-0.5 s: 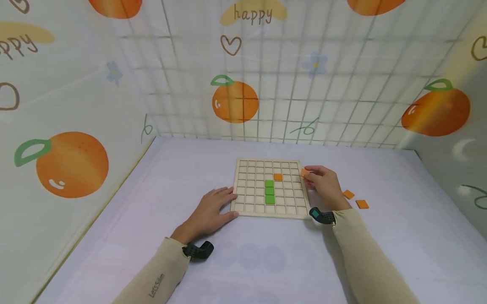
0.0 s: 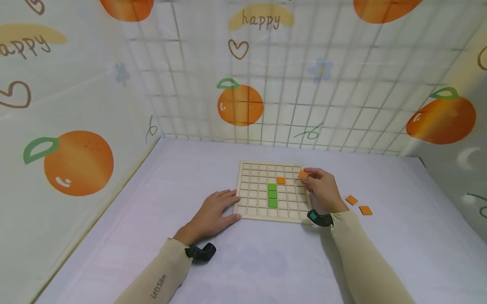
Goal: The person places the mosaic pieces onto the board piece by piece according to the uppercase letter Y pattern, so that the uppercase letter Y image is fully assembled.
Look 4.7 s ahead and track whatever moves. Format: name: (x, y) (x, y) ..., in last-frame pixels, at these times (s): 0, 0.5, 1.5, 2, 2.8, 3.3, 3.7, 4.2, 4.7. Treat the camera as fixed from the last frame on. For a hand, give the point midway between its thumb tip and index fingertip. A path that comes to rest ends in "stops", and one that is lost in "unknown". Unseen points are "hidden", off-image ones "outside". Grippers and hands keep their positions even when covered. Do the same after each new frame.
orange square mosaic tile: (303, 175) (301, 175) (296, 173) (293, 173) (290, 173) stops
right hand: (302, 174) (300, 174) (295, 172) (292, 171) stops

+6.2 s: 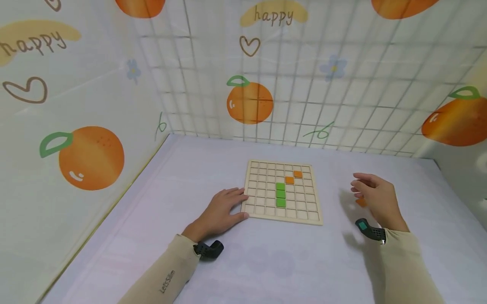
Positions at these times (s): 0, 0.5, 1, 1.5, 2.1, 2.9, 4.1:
orange square mosaic tile: (377, 213) (377, 213) (377, 213) (377, 213) (376, 213) (375, 214) (375, 196)
right hand: (350, 177) (375, 185) (378, 198) (374, 206) (371, 210) (370, 214) (373, 194)

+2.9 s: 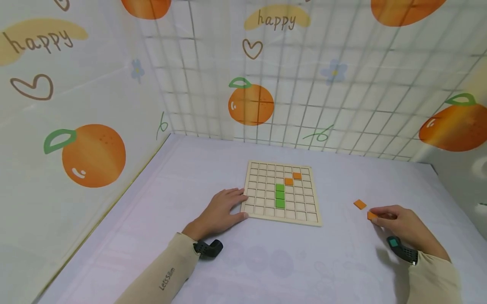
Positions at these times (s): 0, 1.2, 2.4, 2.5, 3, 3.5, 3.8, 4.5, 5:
orange square mosaic tile: (372, 216) (373, 199) (365, 192) (363, 192) (344, 189) (326, 189) (318, 184) (299, 176) (286, 174)
right hand: (368, 216) (370, 196) (364, 189) (360, 189) (341, 188) (321, 187) (315, 183) (296, 174) (285, 174)

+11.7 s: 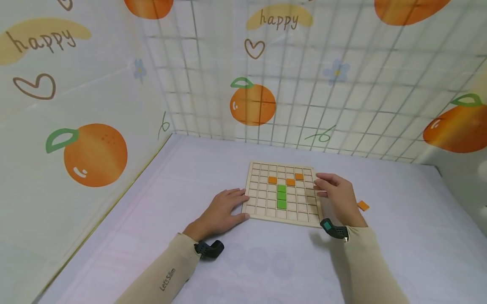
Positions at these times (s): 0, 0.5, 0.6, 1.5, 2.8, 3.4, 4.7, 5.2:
right hand: (315, 177) (342, 178) (346, 179) (373, 196) (360, 205) (360, 205) (361, 201) (363, 197)

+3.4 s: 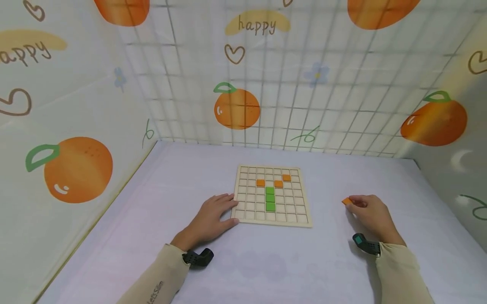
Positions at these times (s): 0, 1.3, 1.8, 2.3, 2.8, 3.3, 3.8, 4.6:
orange square mosaic tile: (347, 202) (347, 198) (350, 195) (351, 194) (343, 192) (329, 188) (314, 179) (290, 172)
right hand: (346, 202) (346, 198) (349, 194) (350, 192) (343, 190) (329, 186) (313, 177) (290, 171)

